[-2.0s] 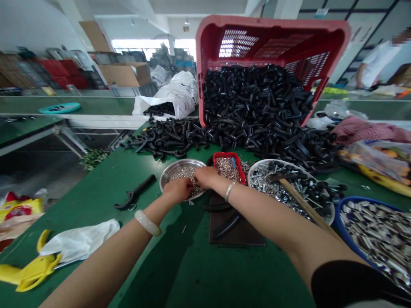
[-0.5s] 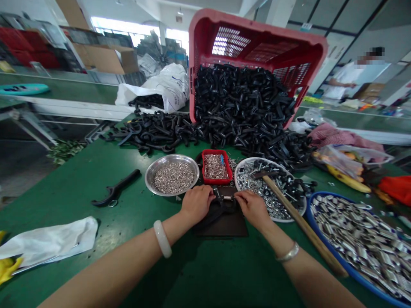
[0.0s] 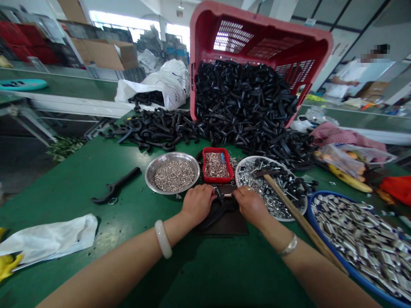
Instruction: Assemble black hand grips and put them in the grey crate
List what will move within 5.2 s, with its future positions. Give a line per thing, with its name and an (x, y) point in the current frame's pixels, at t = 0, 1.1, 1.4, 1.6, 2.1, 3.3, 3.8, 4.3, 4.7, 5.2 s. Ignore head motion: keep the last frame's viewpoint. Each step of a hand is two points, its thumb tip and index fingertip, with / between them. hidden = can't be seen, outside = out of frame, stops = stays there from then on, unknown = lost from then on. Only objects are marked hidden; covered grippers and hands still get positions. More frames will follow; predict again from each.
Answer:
left hand: (215, 195)/(211, 194) (215, 196)/(211, 194) (218, 193)/(216, 194) (223, 189)/(221, 194) (218, 187)/(215, 191) (221, 192)/(219, 191) (222, 193)/(222, 193) (220, 196)/(222, 195) (222, 197)/(221, 194) (226, 211)/(228, 200)
right hand: (241, 197)/(235, 198) (238, 195)/(233, 195) (232, 193)/(228, 190) (225, 191)/(221, 189) (224, 192)/(223, 193) (229, 201)/(223, 197) (233, 206)/(223, 197) (234, 206)/(225, 198) (244, 205)/(239, 193) (294, 225)/(290, 214)

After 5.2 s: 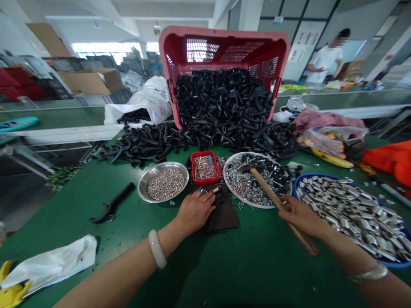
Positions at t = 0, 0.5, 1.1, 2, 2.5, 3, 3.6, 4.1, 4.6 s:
black hand grip with spring: (213, 204) (212, 204) (212, 200) (207, 205) (175, 223) (120, 251) (131, 233) stops
wooden-handled hammer: (277, 203) (252, 211) (268, 192) (244, 206) (266, 191) (289, 191) (294, 193) stops
left hand: (214, 207)/(216, 197) (209, 215)/(215, 196) (210, 210)/(215, 196) (198, 200)/(204, 194) (160, 223)/(169, 213) (145, 206)/(140, 209) (233, 201)/(232, 200) (243, 195)/(242, 195) (251, 197)/(249, 195)
right hand: (278, 209)/(275, 200) (277, 241)/(265, 215) (282, 229)/(272, 203) (265, 233)/(252, 209) (285, 210)/(282, 195) (290, 192)/(290, 185) (321, 194)/(323, 195) (313, 190)/(316, 193) (320, 197)/(307, 196)

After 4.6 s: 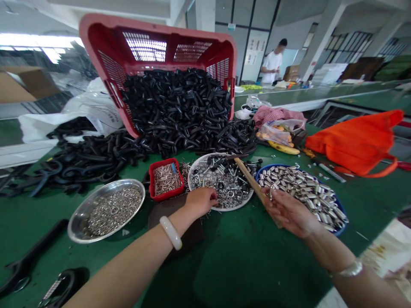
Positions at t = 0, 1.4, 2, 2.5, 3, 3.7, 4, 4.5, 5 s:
black plastic grip handle: hidden hidden hidden hidden hidden (167, 222) (177, 227) (174, 246) (176, 226)
small metal spring: (270, 195) (210, 201) (208, 201) (208, 190) (209, 194) (185, 193) (174, 203) (183, 214) hidden
left hand: (217, 202)/(215, 200) (210, 206)/(207, 207) (207, 206)/(205, 206) (163, 177)/(165, 175) (145, 173)/(145, 171) (170, 196)/(178, 198) (177, 201)/(185, 208) (176, 208)/(183, 236) (172, 200)/(182, 210)
right hand: (272, 191)/(263, 192) (212, 196)/(215, 192) (212, 195)/(214, 192) (207, 193)/(204, 180) (208, 198)/(206, 186) (184, 197)/(187, 173) (179, 206)/(174, 185) (179, 213)/(179, 205) (216, 167)/(215, 166)

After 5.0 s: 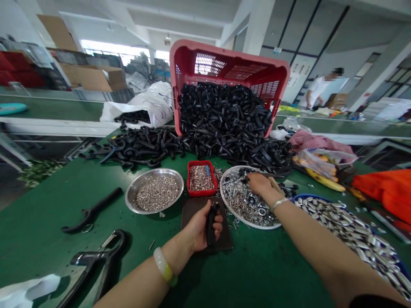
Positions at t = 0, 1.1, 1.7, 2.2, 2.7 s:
adjusting screw with black knob: hidden (229, 184) (234, 194) (223, 208) (216, 196)
right hand: (250, 180)/(248, 179) (227, 186)/(227, 183) (224, 194)/(224, 195) (215, 208)/(213, 205) (221, 188)/(214, 188)

